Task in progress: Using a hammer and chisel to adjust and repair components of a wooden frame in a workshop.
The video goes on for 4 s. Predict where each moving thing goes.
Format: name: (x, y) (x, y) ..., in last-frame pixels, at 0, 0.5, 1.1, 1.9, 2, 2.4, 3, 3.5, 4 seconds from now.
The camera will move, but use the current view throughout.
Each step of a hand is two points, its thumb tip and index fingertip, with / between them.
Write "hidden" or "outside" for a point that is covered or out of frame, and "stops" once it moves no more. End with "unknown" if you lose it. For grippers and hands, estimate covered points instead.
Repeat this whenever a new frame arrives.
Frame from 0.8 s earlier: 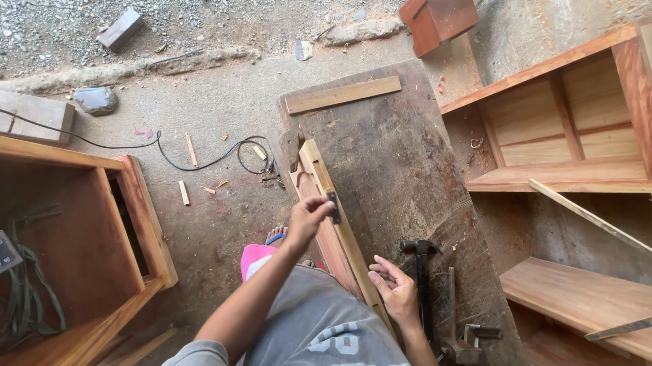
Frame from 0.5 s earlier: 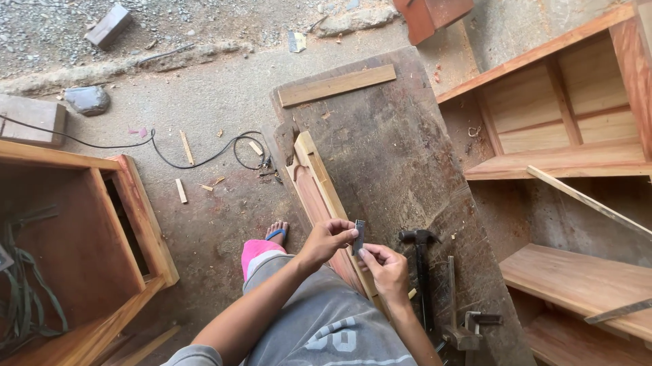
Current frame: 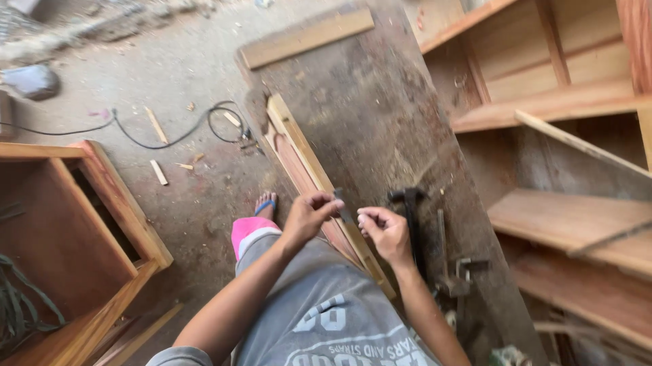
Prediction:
small metal hinge: (341, 205) (359, 222) (437, 262) (297, 150) (288, 140) (290, 135) (290, 139) (287, 140) (285, 142)
left hand: (340, 207)/(338, 208) (356, 220)/(357, 222) (440, 272)/(434, 265) (296, 146)/(294, 148) (285, 134)/(283, 136) (288, 130)/(276, 136) (297, 141)/(285, 152) (291, 148)/(286, 158) (289, 149)/(280, 156)
right hand: (363, 219)/(362, 213) (392, 269)/(389, 255) (430, 279)/(433, 275) (388, 257)/(385, 248) (376, 258)/(373, 249) (352, 256)/(352, 247) (351, 258)/(351, 249) (358, 257)/(361, 249) (361, 257)/(366, 250)

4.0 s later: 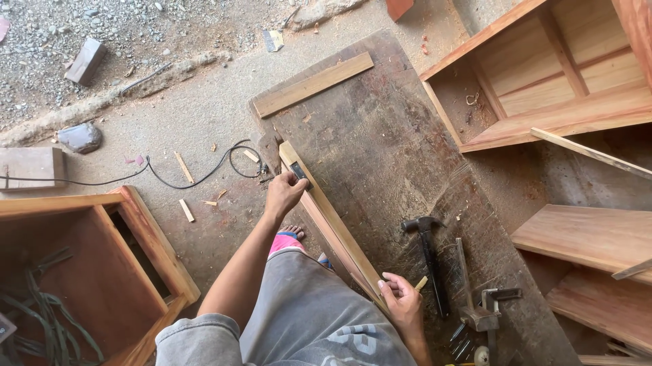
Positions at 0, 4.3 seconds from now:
left hand: (303, 181)/(296, 188) outside
right hand: (381, 282)/(385, 274) outside

